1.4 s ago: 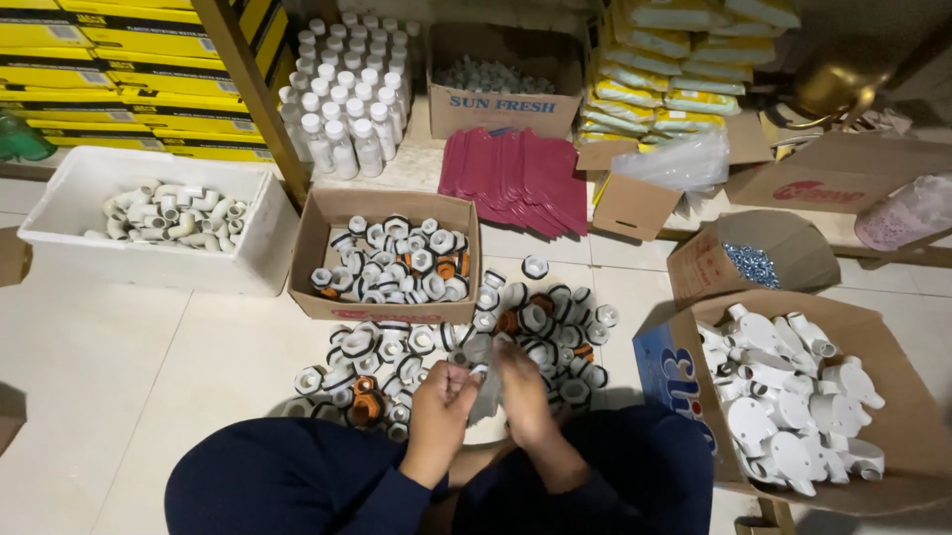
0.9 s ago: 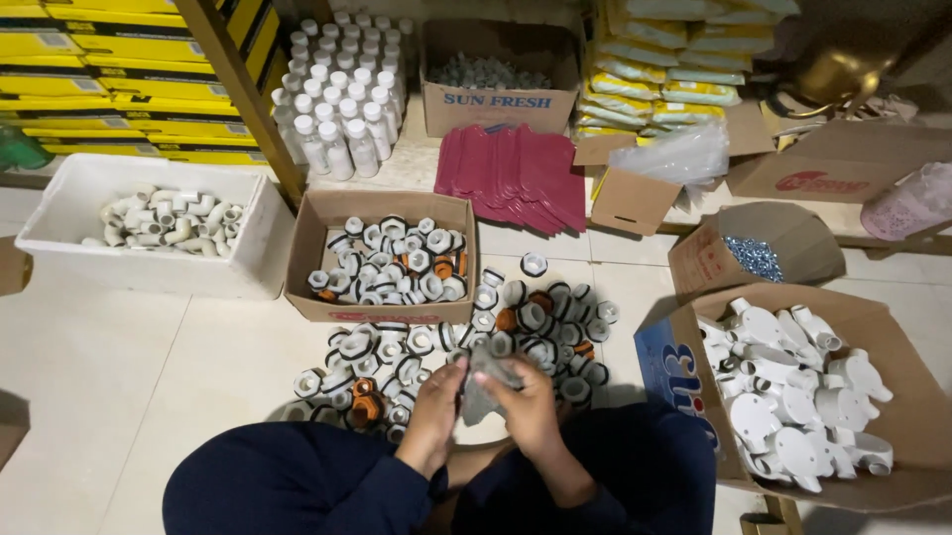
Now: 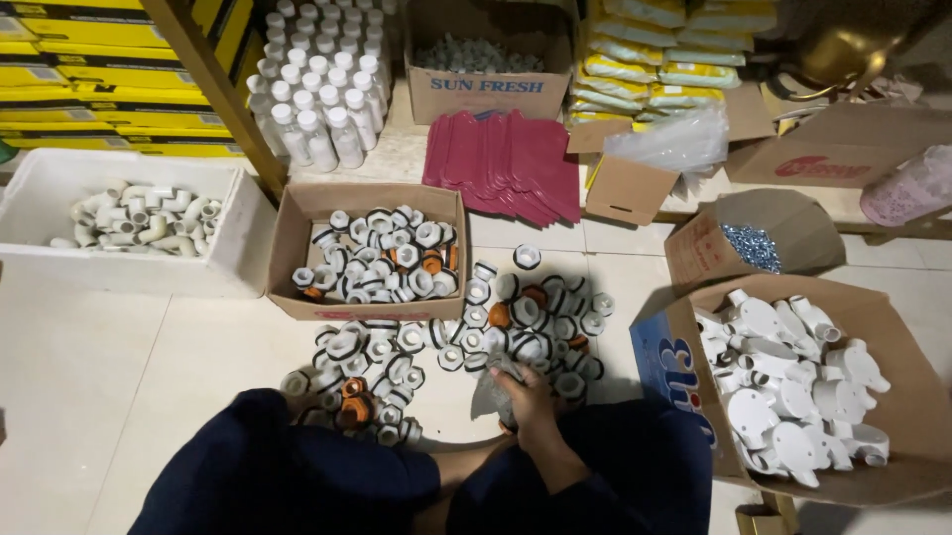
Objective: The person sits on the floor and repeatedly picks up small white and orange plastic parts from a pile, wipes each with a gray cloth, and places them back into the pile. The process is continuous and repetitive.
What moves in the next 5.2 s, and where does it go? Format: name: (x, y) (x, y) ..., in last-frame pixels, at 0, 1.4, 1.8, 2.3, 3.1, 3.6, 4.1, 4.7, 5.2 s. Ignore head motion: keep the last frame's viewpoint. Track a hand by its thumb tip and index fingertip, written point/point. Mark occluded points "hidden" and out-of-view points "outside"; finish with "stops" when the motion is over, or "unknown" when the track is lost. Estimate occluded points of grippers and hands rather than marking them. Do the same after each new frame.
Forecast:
gray cloth: (494, 389) (495, 392) (497, 393) (483, 374) (452, 405) (474, 391) (479, 389) (518, 394) (514, 393)
white plastic fitting with black ring: hidden hidden (320, 355) (453, 382) (435, 395) (437, 383) (458, 400) (392, 302) hidden
orange plastic fitting: (354, 412) (354, 412) (354, 412) (354, 412) (354, 412) (354, 412) (354, 412) (354, 412) (401, 407)
left hand: (327, 383)/(327, 384) (356, 382)/(308, 364) (347, 376)/(324, 362) (460, 381)/(462, 369) (413, 372)/(441, 386) (456, 407)/(436, 363) (479, 418)/(462, 380) (419, 307)/(401, 296) (444, 395)/(446, 387)
right hand: (493, 369)/(494, 372) (495, 372)/(496, 372) (498, 373)/(500, 374) (481, 385)/(475, 365) (447, 419)/(439, 403) (471, 395)/(466, 383) (468, 404)/(462, 387) (506, 361)/(534, 349) (521, 383)/(517, 357)

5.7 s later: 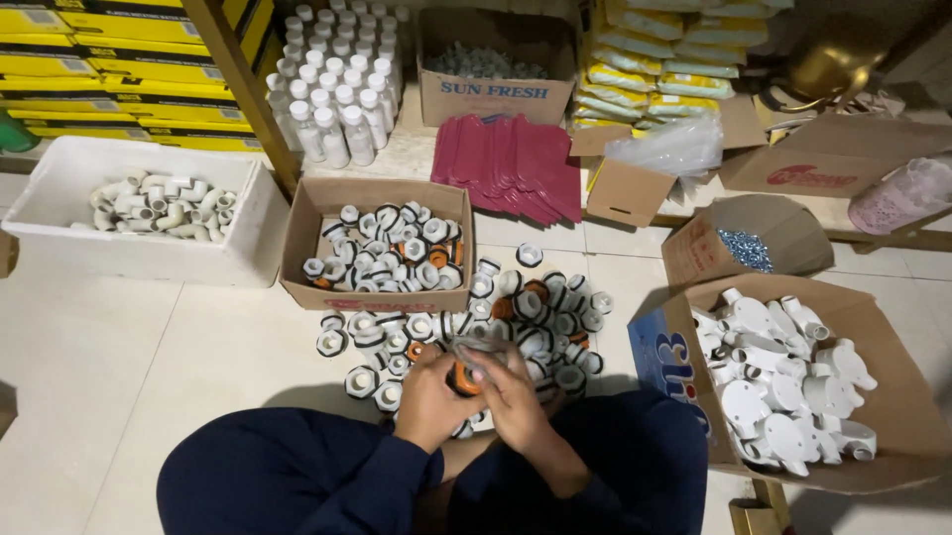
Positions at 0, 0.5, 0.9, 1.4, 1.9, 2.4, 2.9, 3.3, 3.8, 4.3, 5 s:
gray cloth: (483, 354) (481, 363) (500, 360) (490, 355) (507, 391) (510, 391) (498, 377) (474, 373) (486, 354) (502, 369) (508, 368)
orange plastic fitting: (466, 379) (464, 379) (467, 360) (456, 369) (411, 286) (350, 227) stops
left hand: (483, 388)/(465, 382) (481, 388)/(478, 362) (438, 346)/(481, 362) (438, 343)/(459, 385) (387, 269)/(420, 284) (418, 368)/(412, 364) (448, 352)/(467, 355) (443, 342)/(459, 357) (465, 348)/(487, 332) (442, 341)/(465, 350) (448, 348)/(471, 364)
right hand: (480, 370)/(463, 350) (480, 379)/(462, 367) (505, 359)/(498, 346) (483, 380)/(472, 349) (518, 386)/(490, 374) (521, 379)/(507, 361) (511, 363)/(503, 348) (481, 393)/(457, 374) (479, 373)/(475, 348) (480, 388)/(488, 335) (505, 382)/(499, 348)

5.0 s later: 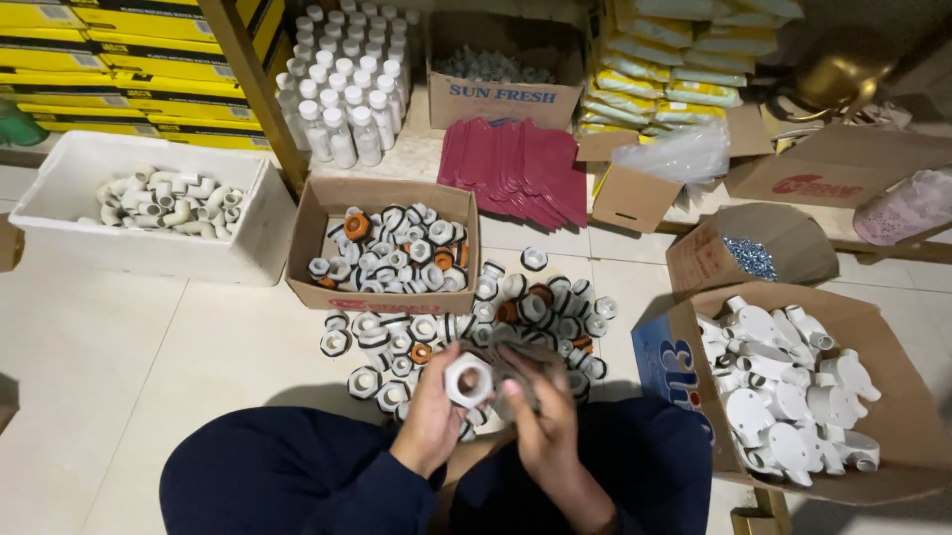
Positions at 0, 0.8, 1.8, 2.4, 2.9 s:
gray cloth: (513, 369) (525, 386) (519, 371) (506, 380) (508, 368)
large white hexagonal fitting: (469, 380) (425, 288) hidden hidden hidden
small white hexagonal fitting: hidden hidden (478, 374) (461, 358) (474, 365)
left hand: (453, 348)/(475, 364) (403, 259)/(432, 283) (482, 381)/(474, 361) (448, 328)/(467, 354) (492, 381)/(484, 339)
right hand: (510, 382)/(504, 348) (531, 342)/(539, 340) (543, 374)/(531, 348) (514, 386)/(502, 368) (522, 356)/(505, 338)

